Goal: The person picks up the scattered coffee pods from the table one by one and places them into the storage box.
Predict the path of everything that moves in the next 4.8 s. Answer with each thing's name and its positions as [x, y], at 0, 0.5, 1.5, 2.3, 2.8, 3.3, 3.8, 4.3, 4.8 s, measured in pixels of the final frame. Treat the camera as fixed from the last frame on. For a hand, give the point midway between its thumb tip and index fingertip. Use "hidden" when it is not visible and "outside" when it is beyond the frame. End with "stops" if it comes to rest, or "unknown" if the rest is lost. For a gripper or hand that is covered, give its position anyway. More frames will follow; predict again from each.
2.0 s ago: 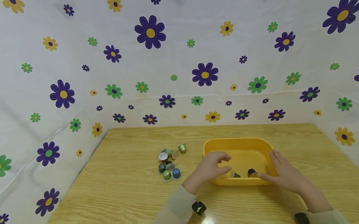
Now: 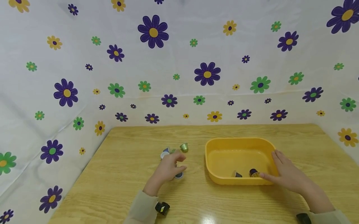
blue coffee pod: [179, 175] [179, 175] [179, 175] [179, 175] [179, 176] [179, 175] [180, 171] [181, 164] [179, 156]
left hand: [180, 159] [178, 161] [175, 166] [174, 170] [174, 171] [174, 171] [175, 167] [176, 161] [174, 154]

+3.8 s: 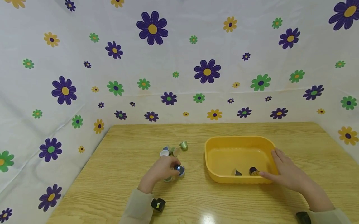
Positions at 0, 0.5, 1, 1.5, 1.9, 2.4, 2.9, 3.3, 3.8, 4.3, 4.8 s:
blue coffee pod: [179, 170] [180, 163] [179, 154] [177, 149] [177, 149] [182, 150] [196, 148] [208, 146] [219, 150] [222, 152] [222, 153]
left hand: [175, 166] [176, 160] [174, 152] [171, 148] [172, 148] [176, 149] [189, 146] [201, 145] [211, 148] [214, 150] [213, 150]

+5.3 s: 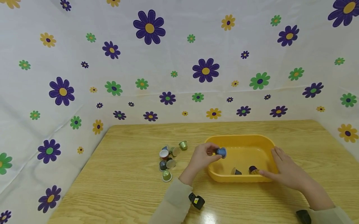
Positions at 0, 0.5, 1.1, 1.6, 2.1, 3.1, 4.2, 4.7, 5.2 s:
blue coffee pod: [222, 152] [222, 152] [222, 153] [218, 167] stops
left hand: [213, 150] [213, 150] [213, 150] [213, 150] [211, 150] [193, 151] [172, 156] [168, 159] [166, 164]

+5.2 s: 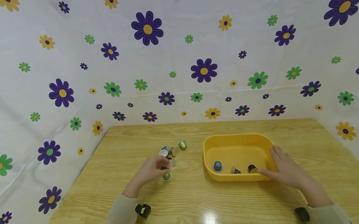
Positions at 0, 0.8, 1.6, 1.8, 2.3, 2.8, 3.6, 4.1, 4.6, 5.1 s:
light green coffee pod: [167, 177] [166, 175] [166, 177] [166, 177] [165, 177] [168, 172] [172, 160] [176, 155] [181, 153] [184, 154]
left hand: [165, 163] [165, 168] [163, 173] [162, 173] [162, 173] [164, 168] [169, 157] [172, 153] [175, 152] [179, 151]

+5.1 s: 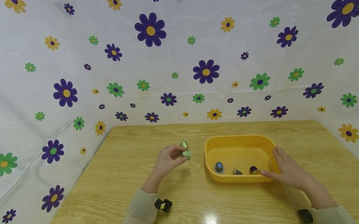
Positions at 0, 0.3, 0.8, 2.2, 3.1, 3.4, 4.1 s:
light green coffee pod: [186, 154] [191, 154] [200, 152] [215, 149] [218, 148] [217, 148] [214, 159]
left hand: [181, 151] [185, 150] [194, 149] [209, 146] stops

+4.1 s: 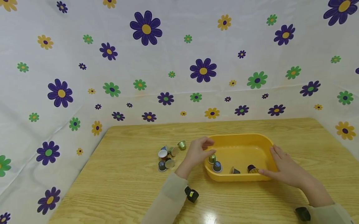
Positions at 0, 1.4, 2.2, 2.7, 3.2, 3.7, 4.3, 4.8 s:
left hand: [208, 145] [182, 150] [168, 149] [166, 153] [167, 156] [167, 161] stops

